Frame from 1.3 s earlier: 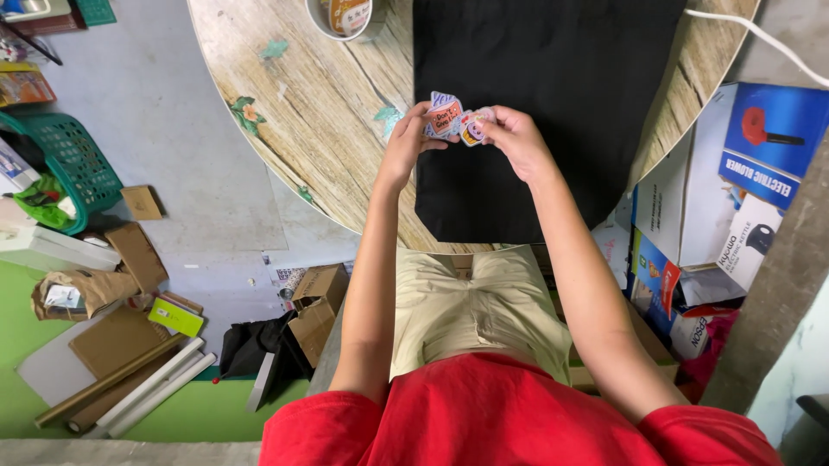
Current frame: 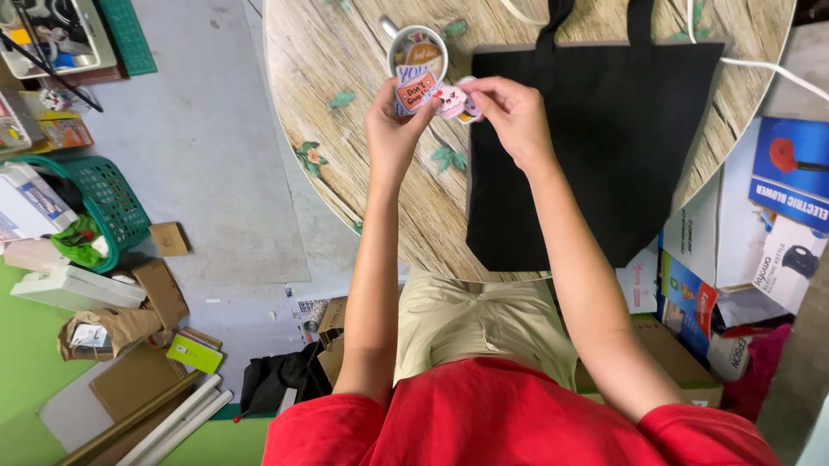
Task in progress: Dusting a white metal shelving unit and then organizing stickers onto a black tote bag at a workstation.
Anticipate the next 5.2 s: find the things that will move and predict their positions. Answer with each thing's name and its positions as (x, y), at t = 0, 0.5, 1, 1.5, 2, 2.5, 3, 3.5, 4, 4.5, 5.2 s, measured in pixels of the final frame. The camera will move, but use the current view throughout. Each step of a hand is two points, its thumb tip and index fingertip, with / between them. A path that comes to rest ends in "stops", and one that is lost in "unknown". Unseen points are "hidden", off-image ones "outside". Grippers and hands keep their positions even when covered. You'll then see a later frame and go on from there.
bunch of orange and blue lettered stickers: (416, 88) (364, 63) hidden hidden hidden hidden hidden hidden hidden hidden hidden
pink cupcake sticker with a face: (449, 100) (416, 63) (429, 65) (424, 62) (443, 56) (450, 60) (462, 68) (477, 94) (461, 60) (460, 55) (445, 54)
purple cartoon sticker: hidden hidden hidden hidden hidden hidden (445, 80) (420, 90) (399, 80) hidden hidden
left hand: (437, 100)/(421, 82) (384, 67)/(363, 57) (419, 83)/(410, 33) (419, 69)/(413, 49) (411, 67)/(404, 48) (416, 72)/(406, 47) (438, 87)/(431, 65) (419, 100)/(414, 91) (394, 91)/(392, 85) (402, 70)/(401, 47) (411, 51)/(412, 31)
right hand: (473, 95)/(466, 85) (423, 60)/(419, 49) (439, 60)/(445, 37) (429, 64)/(431, 42) (452, 50)/(454, 42) (460, 60)/(462, 53) (471, 72)/(474, 66) (489, 96)/(488, 95) (470, 66)/(474, 58) (471, 59)/(477, 54) (459, 53)/(463, 42)

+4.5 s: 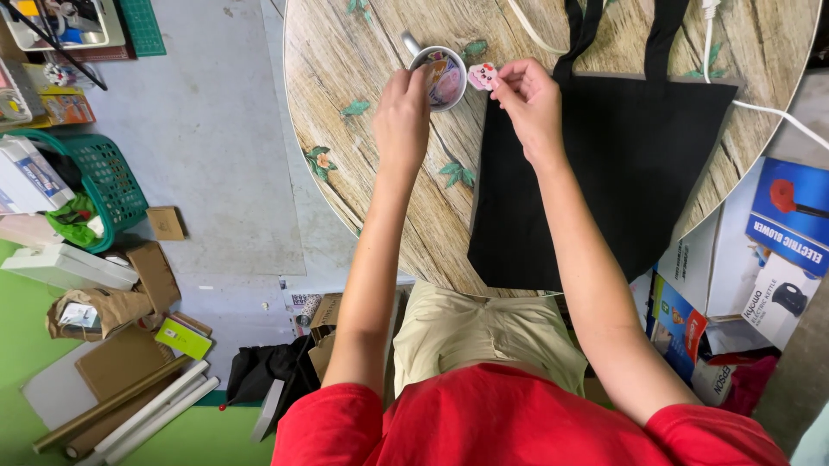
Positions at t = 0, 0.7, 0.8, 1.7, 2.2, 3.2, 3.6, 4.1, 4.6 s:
pink cupcake sticker with a face: (482, 76) (467, 75) (464, 88) (571, 140) (514, 131) (519, 129) stops
left hand: (423, 87)/(424, 65) (434, 70)/(437, 51) (447, 81)/(447, 66) (534, 185)/(546, 139) (527, 180)/(506, 132) (517, 182)/(515, 139) (517, 182)/(516, 140) (517, 180)/(516, 136) (521, 186)/(520, 139)
right hand: (493, 82)/(499, 77) (481, 75)/(486, 65) (479, 86)/(477, 75) (579, 139)/(578, 137) (519, 126)/(525, 119) (529, 145)/(527, 132) (531, 165)/(521, 138) (531, 168)/(523, 136) (554, 178)/(548, 146)

